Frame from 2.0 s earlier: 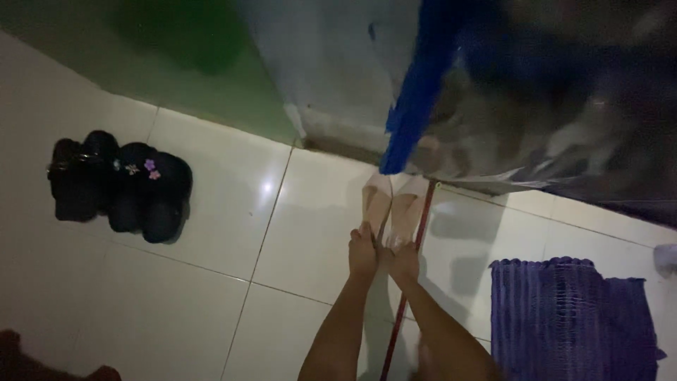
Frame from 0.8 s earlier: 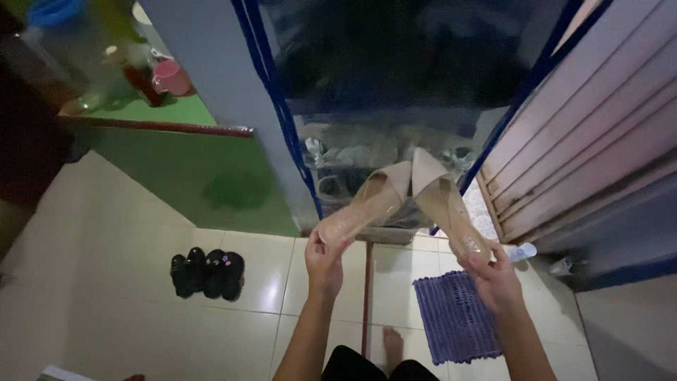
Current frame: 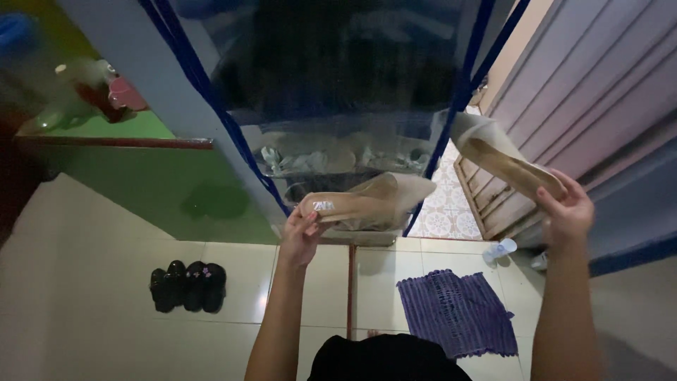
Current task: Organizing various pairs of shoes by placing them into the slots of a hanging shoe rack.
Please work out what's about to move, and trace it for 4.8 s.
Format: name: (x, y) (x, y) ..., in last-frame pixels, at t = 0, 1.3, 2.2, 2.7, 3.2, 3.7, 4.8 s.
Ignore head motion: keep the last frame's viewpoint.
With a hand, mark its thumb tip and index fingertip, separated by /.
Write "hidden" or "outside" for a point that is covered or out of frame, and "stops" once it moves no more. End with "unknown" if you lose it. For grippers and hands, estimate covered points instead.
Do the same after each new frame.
beige pointed mule: (365, 201) (334, 198) (226, 178) (210, 172) (229, 161) (255, 171) (272, 148)
beige pointed mule: (502, 157) (411, 124) hidden hidden hidden hidden hidden
blue hanging shoe rack with clear cover: (338, 106) (338, 106) (338, 106) (331, 99) (327, 97) (336, 104) (341, 99)
left hand: (312, 211)/(316, 198) (277, 203)/(279, 206) (166, 204)/(175, 193) (152, 202)/(153, 192) (178, 185)/(178, 176) (224, 188)/(223, 179) (260, 148)/(259, 137)
right hand: (540, 189)/(554, 171) (432, 124)/(435, 117) (290, 166)/(291, 161) (253, 141)/(269, 142) (256, 144)/(263, 144) stops

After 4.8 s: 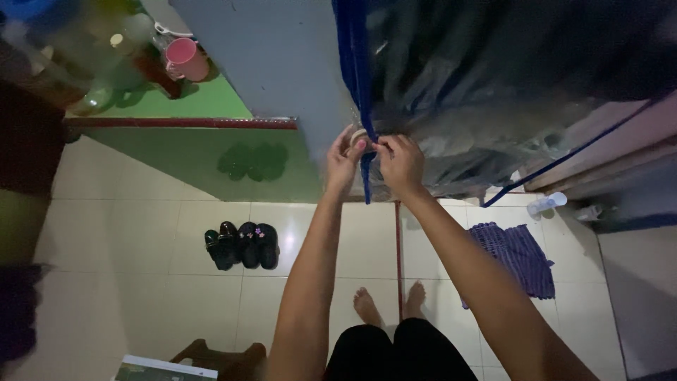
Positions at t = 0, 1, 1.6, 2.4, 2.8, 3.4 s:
beige pointed mule: (365, 135) hidden hidden (389, 127) stops
blue hanging shoe rack with clear cover: (497, 95) (501, 91) (492, 84) (471, 14) outside outside
left hand: (364, 142)/(354, 125) (367, 135)/(358, 122) (371, 143)/(370, 136) (341, 139)/(335, 138) (350, 133)/(341, 128) outside
right hand: (377, 145)/(380, 142) (377, 141)/(383, 138) (384, 140)/(386, 136) (509, 134)/(549, 120) (496, 133)/(530, 111) outside

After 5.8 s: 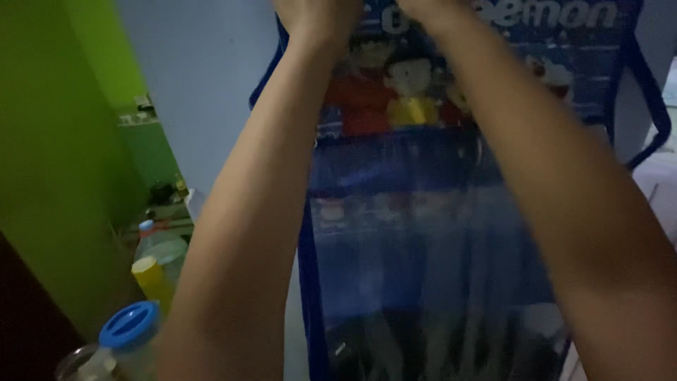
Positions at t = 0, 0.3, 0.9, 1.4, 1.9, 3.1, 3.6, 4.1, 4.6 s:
blue hanging shoe rack with clear cover: (444, 201) (450, 222) (434, 304) stops
left hand: (353, 12)/(347, 19) (356, 42)/outside outside outside outside outside outside outside outside

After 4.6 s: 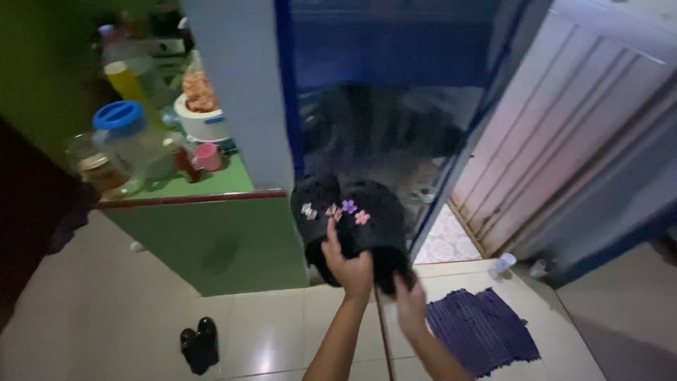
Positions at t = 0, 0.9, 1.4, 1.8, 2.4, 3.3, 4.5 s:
black clog with purple and pink flower charms: (378, 231) (554, 71) (512, 65) (512, 56) (496, 61) (475, 66) (463, 62)
black clog with pale bow charm: (318, 224) (459, 154) (458, 156) (446, 159) (486, 164) (505, 151) (509, 153)
blue hanging shoe rack with clear cover: (386, 116) (386, 116) (386, 116) (386, 116) (386, 116) (365, 110) (374, 100)
left hand: (360, 249)/(331, 218) (439, 189)/(456, 179) (436, 181)/(450, 178) (426, 185)/(440, 181) (497, 110)/(473, 104) (493, 106)/(490, 114) (505, 111)/(503, 121)
right hand: (397, 274)/(397, 268) (571, 110)/(571, 115) (546, 90)/(546, 79) (578, 54)/(569, 51) (535, 67)/(534, 62) (529, 56)/(530, 45) (496, 68)/(507, 38)

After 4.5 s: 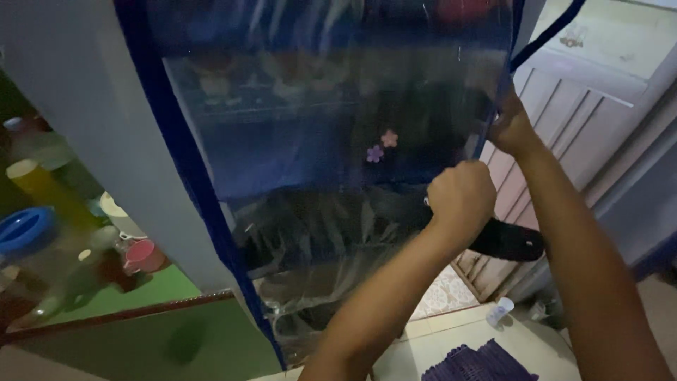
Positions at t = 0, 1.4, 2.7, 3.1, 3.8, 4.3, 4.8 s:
black clog with purple and pink flower charms: (423, 122) (388, 131) (395, 115) stops
black clog with pale bow charm: (492, 235) (478, 235) (456, 253) (368, 253) (255, 204) (309, 175) (291, 182)
blue hanging shoe rack with clear cover: (328, 169) (334, 162) (348, 172) stops
left hand: (479, 176)/(478, 187) (476, 186)/(474, 191) (478, 212)/(434, 206) (393, 243)/(368, 232) (232, 269)/(219, 220) (148, 251)/(185, 211) (156, 187)/(178, 157)
right hand: (462, 123)/(470, 89) (411, 125)/(406, 96) (504, 135)/(500, 121) (427, 240)/(402, 231) (337, 223)/(335, 189) (336, 252)/(335, 230) (347, 243)/(346, 209)

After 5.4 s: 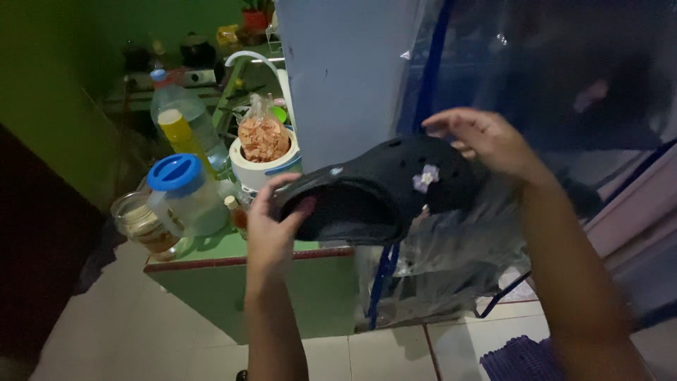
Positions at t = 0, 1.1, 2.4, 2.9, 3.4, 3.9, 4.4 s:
black clog with pale bow charm: (381, 193) (400, 146) (453, 99) (479, 93) (489, 93) (493, 93) (504, 91)
blue hanging shoe rack with clear cover: (529, 148) (535, 168) (550, 138) (538, 136) (548, 145) (551, 154) (546, 155)
left hand: (315, 208)/(300, 179) (347, 196)/(336, 174) (406, 116)/(389, 102) (423, 137)/(416, 113) (398, 109)/(413, 80) (429, 100)/(432, 78) (474, 84)/(441, 81)
right hand: (450, 127)/(432, 125) (451, 120)/(458, 136) (434, 121)/(446, 129) (428, 120)/(443, 130) (433, 125)/(447, 130) (431, 131)/(438, 129) outside

